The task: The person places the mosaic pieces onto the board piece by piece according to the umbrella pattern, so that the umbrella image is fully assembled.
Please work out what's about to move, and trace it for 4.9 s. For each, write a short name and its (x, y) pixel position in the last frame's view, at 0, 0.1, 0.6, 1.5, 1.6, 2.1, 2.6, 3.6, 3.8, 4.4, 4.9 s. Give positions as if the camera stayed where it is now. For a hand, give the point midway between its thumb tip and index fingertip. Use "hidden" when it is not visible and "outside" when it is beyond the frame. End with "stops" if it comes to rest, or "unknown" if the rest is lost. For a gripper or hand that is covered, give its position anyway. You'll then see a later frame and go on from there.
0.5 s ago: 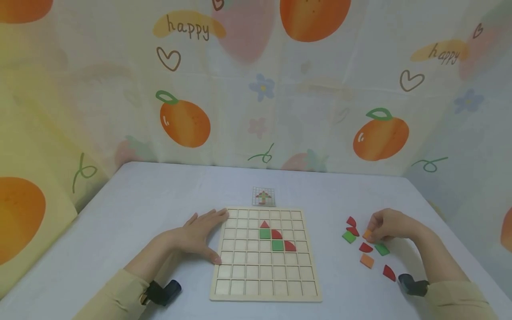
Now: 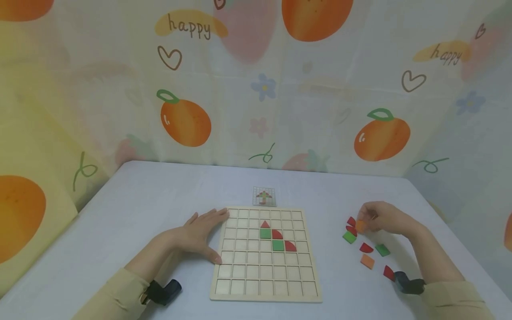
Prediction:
orange square tile: (361, 227) (358, 222) (324, 216) (280, 225) (275, 226) (267, 232) (266, 243) stops
right hand: (355, 225) (352, 221) (319, 214) (274, 223) (269, 222) (263, 227) (263, 239) (265, 232) (271, 228) (303, 219) (331, 227)

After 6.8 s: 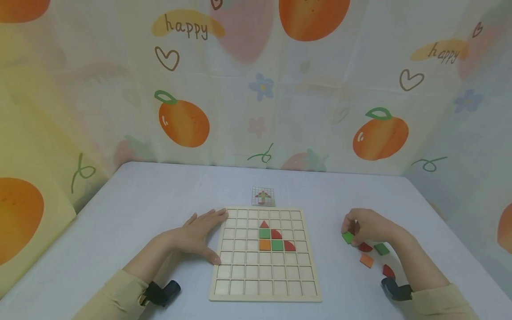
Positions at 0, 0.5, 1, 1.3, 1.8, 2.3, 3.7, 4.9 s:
lime green square tile: (348, 237) (344, 238) (336, 234) (316, 228) (281, 229) (258, 234) (252, 245) (252, 245)
right hand: (341, 238) (338, 240) (330, 235) (310, 226) (274, 226) (253, 229) (247, 239) (289, 202)

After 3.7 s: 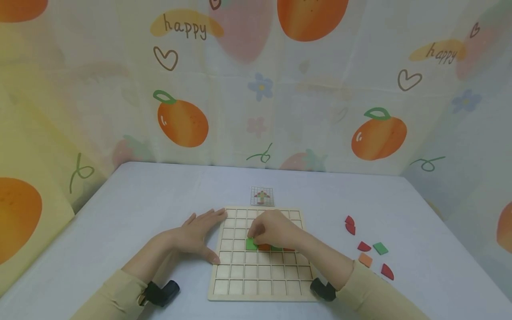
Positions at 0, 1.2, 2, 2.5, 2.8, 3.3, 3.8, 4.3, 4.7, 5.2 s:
red quarter-circle tile: (349, 220) (349, 220) (349, 220) (349, 222) (348, 221) (345, 217) (330, 201) (299, 201) (275, 207) (254, 221)
right hand: (246, 239) (288, 202) (334, 205) (344, 218) (345, 219) (342, 219) (322, 203) (293, 200) (269, 206) (249, 217)

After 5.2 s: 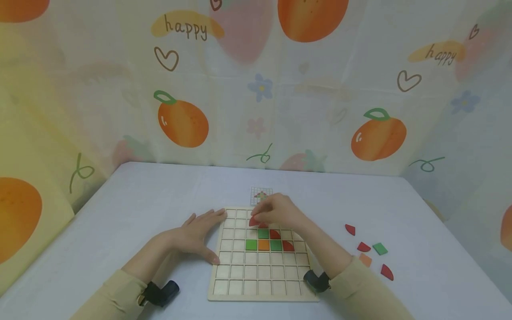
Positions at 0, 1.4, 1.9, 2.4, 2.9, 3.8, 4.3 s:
red quarter-circle tile: (254, 221) (251, 234) stops
right hand: (249, 217) (248, 229) (246, 226) (257, 216) (293, 206) (346, 227) (346, 229)

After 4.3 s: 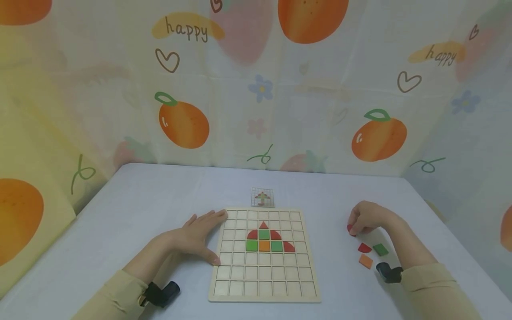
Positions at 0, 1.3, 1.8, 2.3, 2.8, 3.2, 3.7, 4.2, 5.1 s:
red quarter-circle tile: (350, 228) (295, 221) (266, 228) (243, 235) (240, 245) stops
right hand: (346, 230) (290, 219) (262, 225) (240, 231) (237, 240) (237, 241) (236, 238) (247, 230) (305, 217)

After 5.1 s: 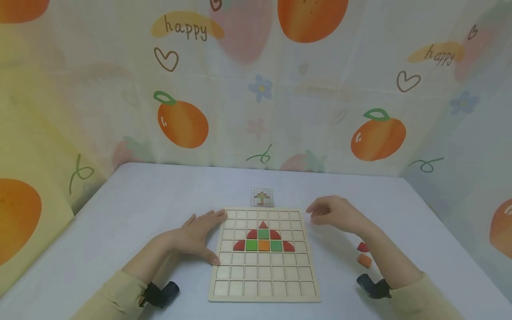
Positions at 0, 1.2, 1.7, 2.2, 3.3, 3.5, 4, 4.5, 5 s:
green square tile: hidden (379, 248) (380, 247) hidden (317, 230) (305, 233) (282, 242) (266, 255) (265, 259)
right hand: (304, 217) (373, 247) (373, 246) (372, 246) (310, 228) (299, 230) (275, 239) (259, 249) (258, 253)

